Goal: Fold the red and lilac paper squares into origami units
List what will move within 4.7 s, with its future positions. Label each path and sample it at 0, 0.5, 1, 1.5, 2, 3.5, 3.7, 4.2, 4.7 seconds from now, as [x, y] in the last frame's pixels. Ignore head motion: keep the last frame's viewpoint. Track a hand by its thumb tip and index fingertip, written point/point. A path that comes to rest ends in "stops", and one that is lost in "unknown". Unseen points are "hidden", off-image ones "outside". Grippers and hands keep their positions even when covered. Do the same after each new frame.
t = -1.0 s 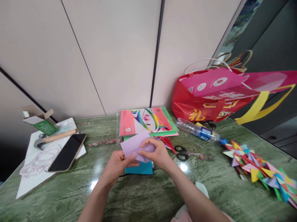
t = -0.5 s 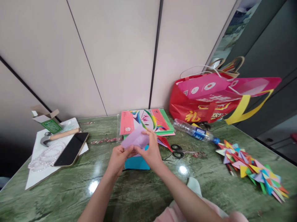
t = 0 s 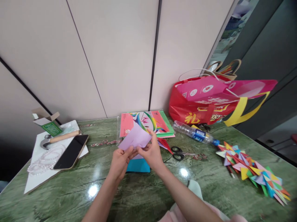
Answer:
lilac paper square: [135, 138] [133, 139] [134, 144] [136, 158] [137, 159] [140, 175] [139, 173] stops
left hand: [135, 147]/[137, 145] [134, 147]/[134, 145] [138, 154]/[138, 150] [140, 171]/[141, 165] [140, 169]/[143, 167] unknown
right hand: [138, 147]/[147, 130] [140, 147]/[145, 132] [144, 152]/[133, 146] [142, 165]/[136, 162] [141, 163]/[138, 163] [142, 159]/[140, 151] [144, 158]/[141, 153] [138, 162]/[136, 162] [139, 163]/[140, 156]

